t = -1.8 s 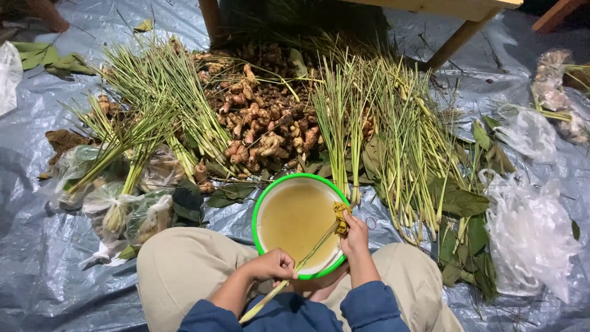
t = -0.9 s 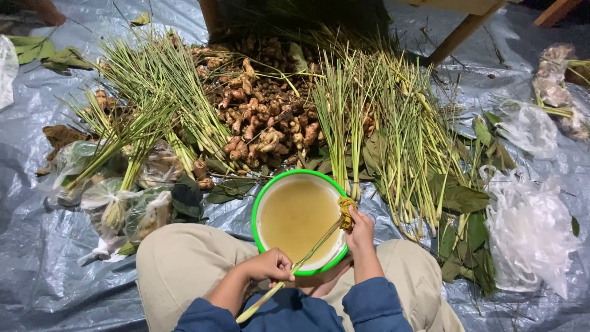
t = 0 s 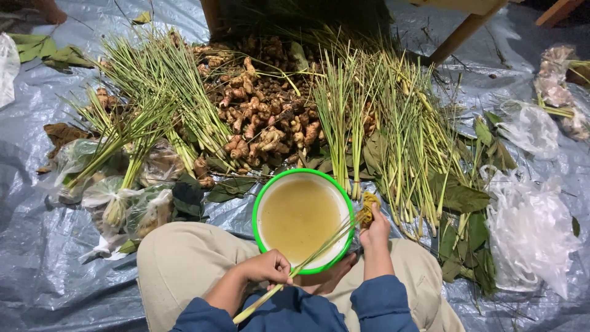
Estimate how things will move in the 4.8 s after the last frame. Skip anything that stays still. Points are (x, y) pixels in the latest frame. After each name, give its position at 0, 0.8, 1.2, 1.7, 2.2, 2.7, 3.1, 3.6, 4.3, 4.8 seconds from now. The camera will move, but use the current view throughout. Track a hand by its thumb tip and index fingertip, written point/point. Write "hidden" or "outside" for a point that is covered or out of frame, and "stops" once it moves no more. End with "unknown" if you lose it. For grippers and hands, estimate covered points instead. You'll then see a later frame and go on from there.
lemongrass stalk: (303, 264) (292, 231) (296, 231) (299, 232) (298, 230) (297, 221) (302, 220) (308, 228) (311, 227) (315, 230)
yellow cloth: (368, 209) (307, 231) (303, 235) (304, 234) (318, 220) (291, 237) (294, 244) (298, 247) (301, 243) (308, 237)
left hand: (288, 284)/(279, 283) (289, 237)/(290, 240) (291, 236)/(293, 244) (294, 241)/(295, 247) (292, 237)/(301, 238) (287, 245)/(292, 246) (291, 251)/(298, 254) (294, 255)/(294, 266) (296, 252)/(296, 264) (298, 259)/(295, 271)
right hand: (376, 204)/(370, 204) (317, 220)/(311, 230) (314, 226)/(305, 236) (298, 233)/(300, 240) (322, 226)/(322, 239) (303, 235)/(300, 222) (294, 240)/(292, 240) (304, 241)/(300, 243) (307, 236)/(304, 242) (315, 231)/(310, 233)

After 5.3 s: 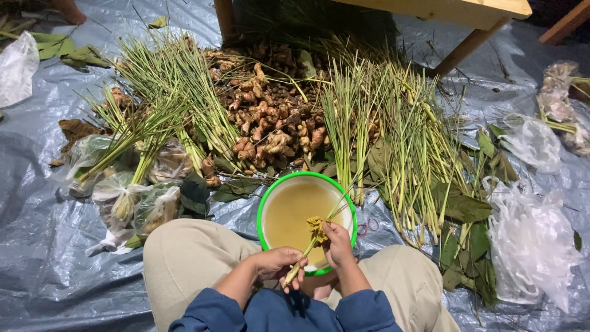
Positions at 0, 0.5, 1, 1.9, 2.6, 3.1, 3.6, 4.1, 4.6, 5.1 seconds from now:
lemongrass stalk: (319, 230) (320, 232) (322, 233) (302, 243) (303, 246) (304, 248) stops
yellow cloth: (317, 230) (321, 227) (326, 225) (303, 236) (309, 233) (316, 229) (323, 226) (330, 223) (336, 221) (342, 219)
left hand: (302, 255)/(300, 266) (301, 258)/(300, 268) (301, 261)/(301, 272) (298, 251)/(297, 253) (298, 258)/(294, 259) (298, 262)/(295, 262) (296, 262)/(292, 263) stops
right hand: (325, 224)/(320, 227) (329, 222)/(324, 225) (333, 220)/(326, 220) (309, 227)/(308, 233) (317, 224)/(314, 230) (324, 221)/(321, 226) (331, 218)/(327, 224) (338, 214)/(333, 219) (345, 211)/(338, 213) (350, 209)/(344, 213)

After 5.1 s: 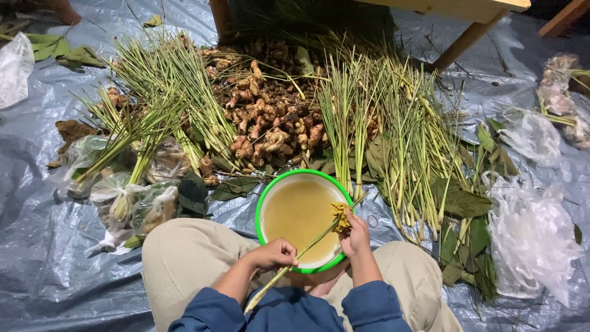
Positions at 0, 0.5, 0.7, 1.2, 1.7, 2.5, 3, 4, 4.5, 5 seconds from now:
lemongrass stalk: (303, 252) (304, 251) (305, 251) (305, 252) (305, 254) (306, 256) (306, 256) (242, 242) (263, 254) (271, 257)
yellow cloth: (341, 219) (346, 216) (347, 215) (352, 213) (356, 213) (362, 213) (365, 212) (362, 212) (299, 225) (300, 225)
left hand: (295, 264)/(290, 264) (295, 264)/(289, 264) (294, 266)/(284, 265) (294, 266)/(285, 266) (294, 268)/(285, 268) (293, 271)/(285, 270) (292, 271)/(284, 270) (285, 224)/(278, 222) (289, 229)/(284, 228) (290, 230)/(287, 234)
right hand: (349, 208)/(343, 212) (354, 205)/(349, 210) (356, 209)/(348, 207) (360, 208)/(352, 206) (365, 207)/(357, 204) (372, 207)/(364, 204) (376, 205)/(366, 202) (382, 208)/(369, 217) (307, 216)/(303, 235) (313, 220)/(301, 229)

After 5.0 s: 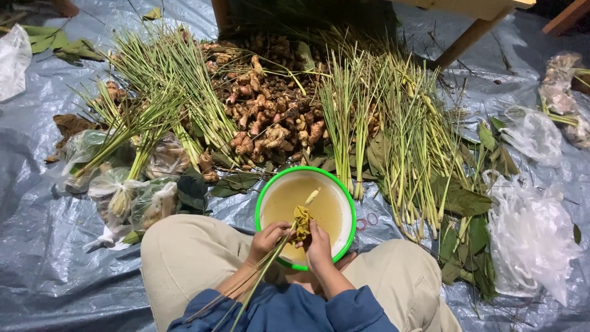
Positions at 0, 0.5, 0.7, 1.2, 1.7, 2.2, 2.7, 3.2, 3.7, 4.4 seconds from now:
lemongrass stalk: (273, 255) (281, 256) (288, 250) (281, 251) (282, 254) (285, 253) (289, 254) (289, 255) (283, 258) (289, 261)
yellow cloth: (301, 224) (303, 226) (313, 221) (298, 230) (302, 234) (310, 229) (318, 223) (318, 222) (297, 238) (310, 237)
left hand: (292, 229)/(289, 233) (296, 235)/(299, 236) (290, 230)/(293, 237) (293, 232)/(294, 244) (295, 236)/(288, 248) (297, 237)/(287, 250) (299, 245)/(291, 257) (300, 244)/(298, 257) (295, 242)/(290, 251) (301, 250)/(295, 260)
right hand: (315, 219)/(303, 227) (313, 220)/(305, 221) (322, 217)/(314, 218) (302, 224)/(300, 230) (305, 226)/(307, 233) (314, 220)/(316, 226) (325, 214)/(323, 220) (324, 213)/(321, 218) (303, 233)/(299, 245) (315, 231)/(309, 233)

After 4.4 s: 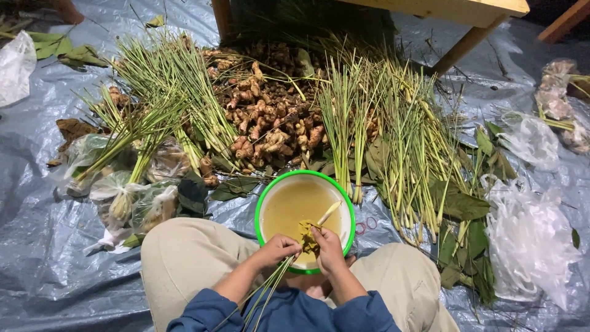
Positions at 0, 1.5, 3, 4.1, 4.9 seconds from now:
yellow cloth: (309, 236) (330, 220) (297, 234) (328, 220) (342, 216)
left hand: (300, 249)/(294, 259) (301, 254)/(295, 263) (291, 240)/(286, 248) (298, 246)/(289, 256) (299, 249)/(291, 260)
right hand: (314, 230)/(308, 232) (339, 214)/(329, 212) (300, 233)/(294, 231) (333, 216)/(328, 212) (350, 211)/(344, 212)

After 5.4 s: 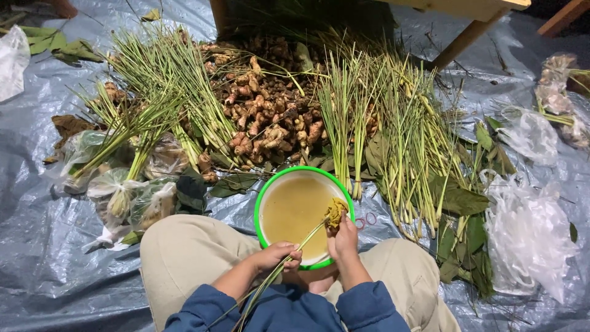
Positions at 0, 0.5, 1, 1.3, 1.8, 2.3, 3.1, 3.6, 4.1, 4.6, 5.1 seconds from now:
yellow cloth: (335, 215) (298, 232) (301, 237) (308, 234) (318, 228) (326, 223) (334, 219) (339, 219) (339, 214) (319, 217) (298, 230)
right hand: (344, 211)/(334, 214) (301, 227)/(300, 236) (304, 236)/(303, 235) (311, 232)/(310, 229) (320, 226)/(316, 219) (329, 222)/(327, 215) (339, 218)/(337, 211) (344, 215)/(341, 210) (350, 211)/(341, 212) (328, 215)/(321, 218) (302, 227)/(304, 238)

